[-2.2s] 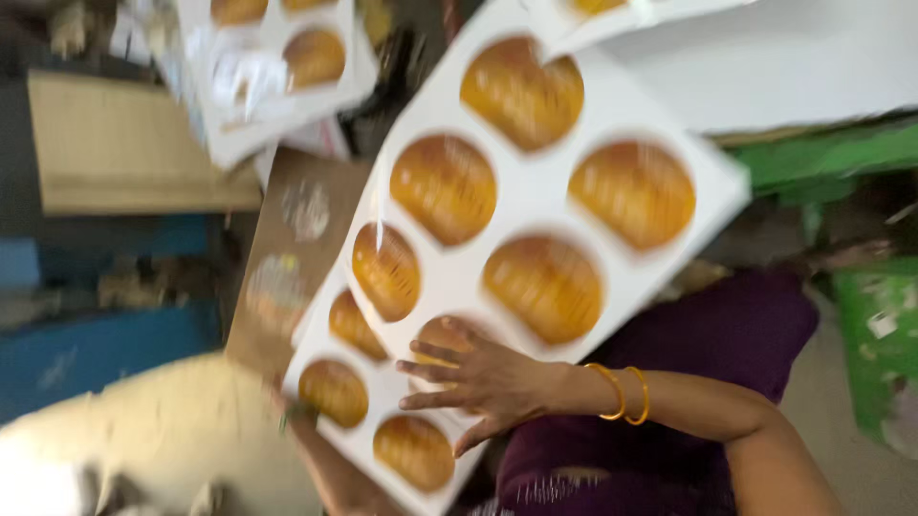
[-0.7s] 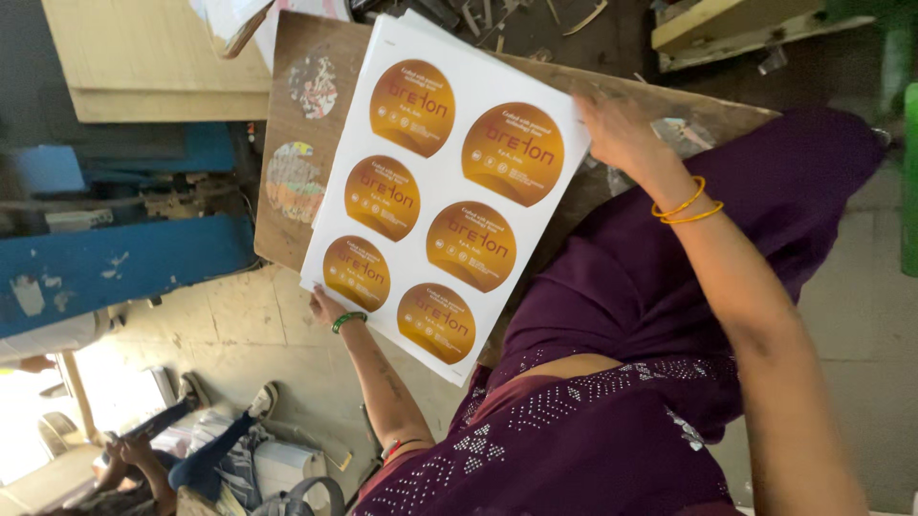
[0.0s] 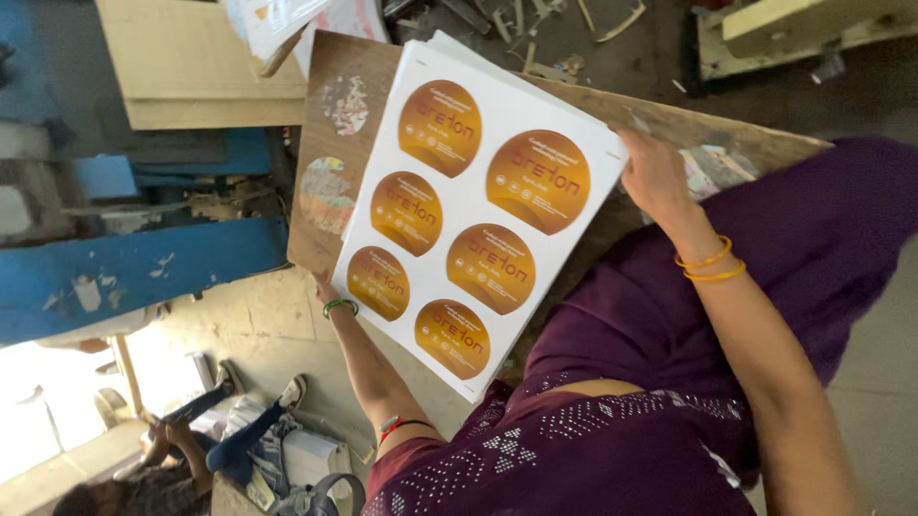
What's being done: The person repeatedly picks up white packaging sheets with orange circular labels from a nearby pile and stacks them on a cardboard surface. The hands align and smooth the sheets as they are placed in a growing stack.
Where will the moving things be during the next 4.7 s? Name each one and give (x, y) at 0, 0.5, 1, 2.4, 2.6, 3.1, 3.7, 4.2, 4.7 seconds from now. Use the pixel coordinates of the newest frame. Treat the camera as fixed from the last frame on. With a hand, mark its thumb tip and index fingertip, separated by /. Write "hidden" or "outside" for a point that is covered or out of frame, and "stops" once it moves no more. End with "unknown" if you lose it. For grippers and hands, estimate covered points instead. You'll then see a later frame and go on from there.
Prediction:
white sheet with six orange labels: (459, 218) (465, 235) (470, 236) hidden hidden hidden hidden hidden hidden
white sheet with six orange labels: hidden hidden outside (457, 232) (460, 230) (464, 221) stops
left hand: (316, 263)/(328, 268) (323, 269)/(311, 275) (318, 269)/(318, 267) (330, 254)/(313, 250) (327, 274)/(309, 275) (330, 287)/(313, 287) (518, 202)/(495, 164) (614, 208)/(624, 152) (612, 217)/(621, 154)
right hand: (630, 154)/(614, 125) (663, 148)/(653, 102) outside (684, 192)/(647, 135) (682, 164)/(664, 106) (655, 142)/(641, 121) (689, 155)/(672, 129) (682, 140)/(671, 119) outside

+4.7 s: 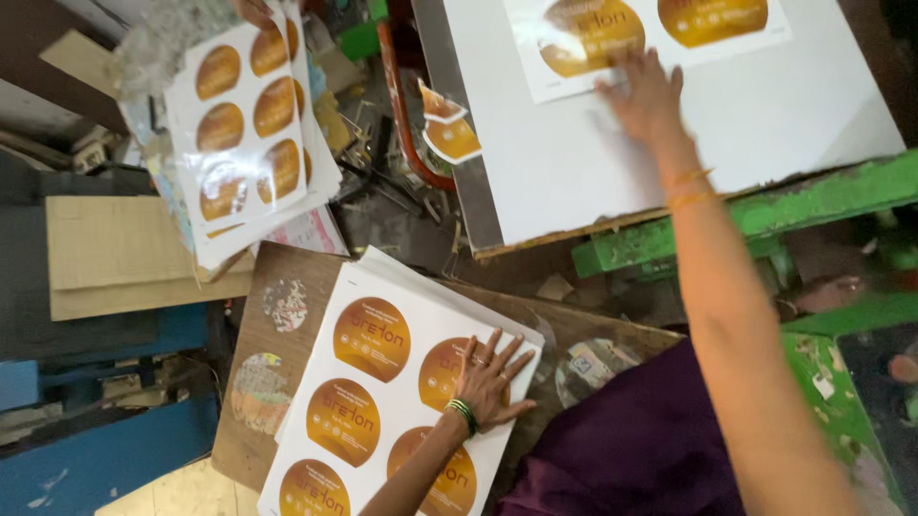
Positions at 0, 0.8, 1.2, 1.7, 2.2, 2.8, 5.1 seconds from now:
white sheet with six orange labels: (648, 22) (410, 337) (390, 443) (384, 446) (385, 450) (386, 452) outside
left hand: (534, 404)/(532, 349) (287, 416)/(270, 407) (296, 508)/(270, 503) (247, 510)/(236, 512) (246, 454)/(236, 452) (232, 485)/(244, 473) outside
right hand: (591, 80)/(610, 48) (622, 400)/(630, 353) (541, 340)/(524, 302) (539, 344)/(520, 311) (543, 351)/(522, 319) (546, 357)/(525, 323) (533, 328)/(521, 317)

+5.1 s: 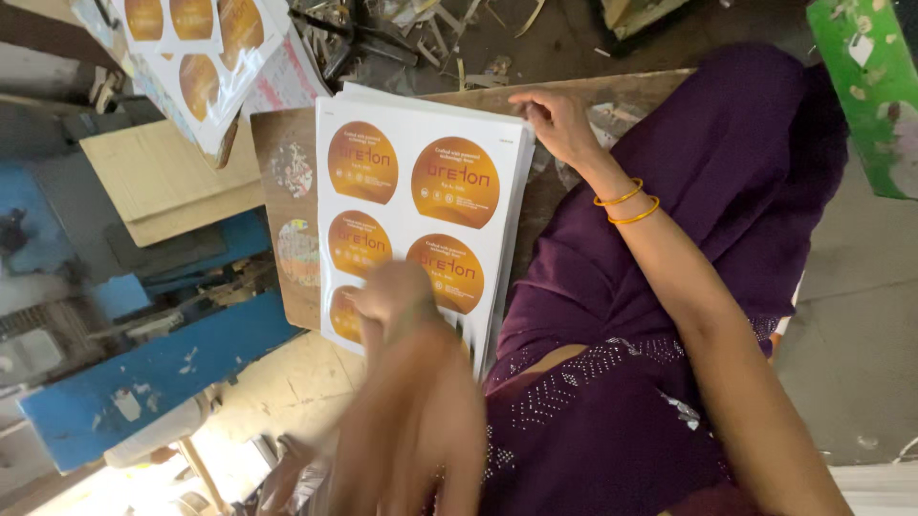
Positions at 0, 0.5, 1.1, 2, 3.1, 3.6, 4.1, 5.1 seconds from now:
white sheet with six orange labels: hidden hidden hidden outside (405, 236) (417, 229) (435, 216) (422, 218)
left hand: (461, 404)/(393, 411) (516, 150)/(509, 123) (511, 146)/(514, 123) (532, 153)/(522, 117) (348, 348)/(319, 350) (362, 332)/(339, 337) (281, 328)/(300, 317) (390, 241)/(373, 232)
right hand: (530, 110)/(516, 103) (533, 142)/(523, 129) (530, 143)/(531, 145) outside (548, 145)/(524, 87) (535, 125)/(509, 92) (545, 105)/(524, 82) (534, 104)/(513, 84)

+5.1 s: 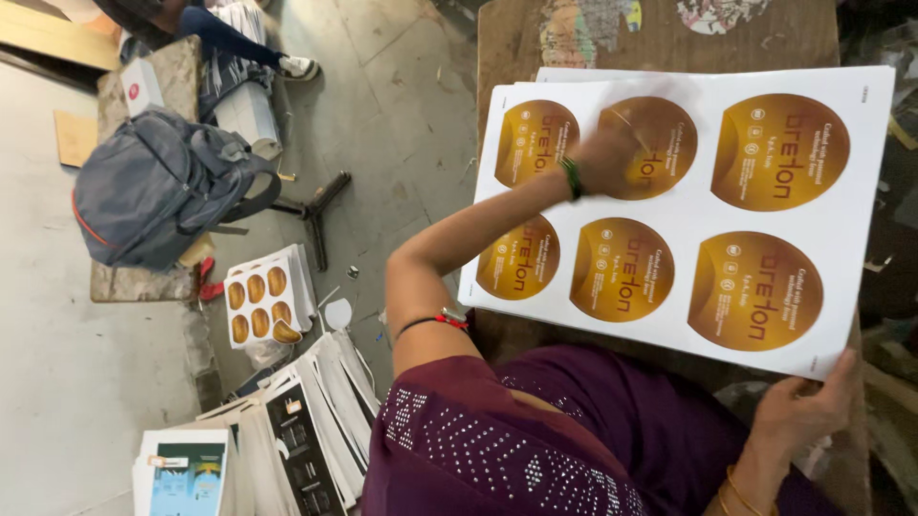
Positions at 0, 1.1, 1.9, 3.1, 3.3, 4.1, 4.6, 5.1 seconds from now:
white sheet with six orange labels: hidden outside (791, 241) (644, 213) stops
left hand: (623, 181)/(629, 154) (665, 271)/(692, 211) (668, 114)/(658, 75) (479, 177)/(472, 156) (499, 157)/(494, 137) (647, 364)/(717, 358) (683, 349)/(736, 326) outside
right hand: (814, 366)/(842, 348) (733, 367)/(780, 303) (709, 379)/(762, 353) (821, 370)/(866, 342) (824, 389)/(859, 362) outside (845, 381)/(882, 363) (775, 420)/(849, 423)

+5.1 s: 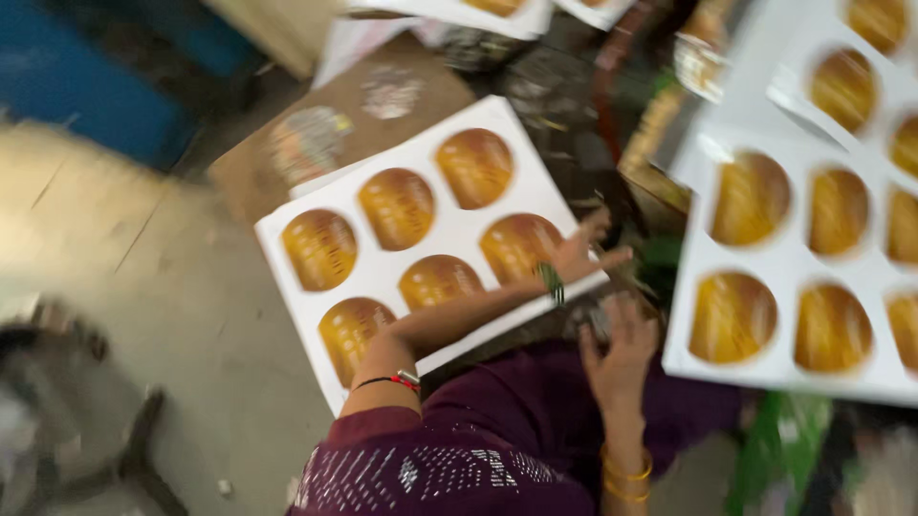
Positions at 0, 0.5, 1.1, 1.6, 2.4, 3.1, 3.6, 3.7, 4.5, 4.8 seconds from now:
white sheet with six orange labels: (825, 269) (850, 267) (394, 220) (424, 258) (412, 260) (412, 260) hidden hidden hidden hidden
white sheet with six orange labels: (868, 79) (868, 79) (868, 79) (868, 79) (868, 79) (665, 229) (405, 237) (422, 253) stops
left hand: (632, 257)/(605, 213) (681, 212)/(671, 211) (301, 305)/(293, 295) (299, 332)/(293, 340) (450, 347)/(472, 312) (449, 256)/(449, 245) (255, 266)/(248, 254) (254, 277)/(247, 264) (245, 199)/(244, 199) (253, 187)/(256, 198)
right hand: (582, 329)/(612, 300) (617, 440)/(640, 430) (593, 308)/(622, 270) (563, 283)/(575, 246) (800, 231)/(836, 217) (496, 339)/(513, 286) (601, 314)/(627, 273) (593, 305)/(613, 264) (583, 284)/(593, 253) (585, 292)/(595, 257)

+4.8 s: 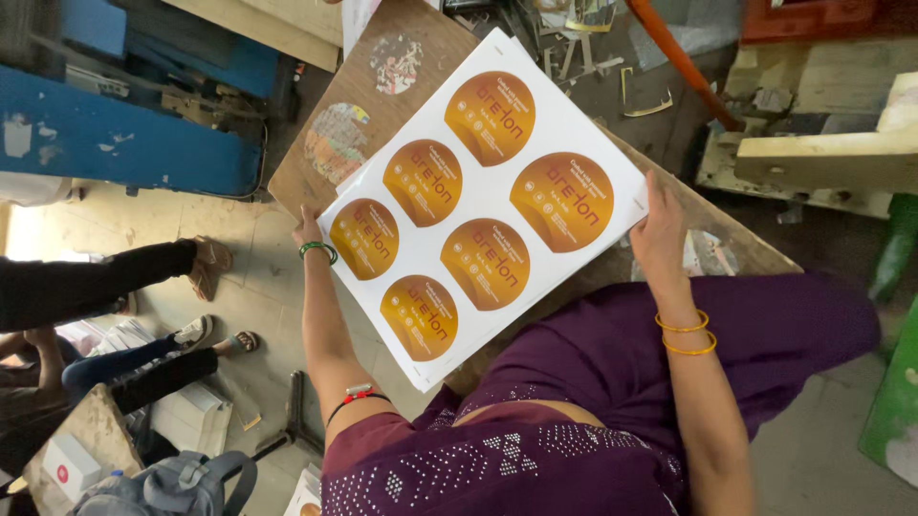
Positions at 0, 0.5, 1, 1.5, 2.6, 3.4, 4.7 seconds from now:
white sheet with six orange labels: outside outside outside outside (463, 214) (468, 215) (464, 226)
left hand: (302, 194)/(310, 202) (371, 177)/(343, 164) (600, 275)/(628, 238) (597, 252)/(613, 201) (334, 236)/(296, 223) (408, 192)/(402, 184) (627, 247)/(662, 189)
right hand: (649, 216)/(652, 173) (650, 221)/(651, 178) outside (748, 84)/(774, 16) (655, 194)/(659, 151) (664, 197)/(659, 163) unknown

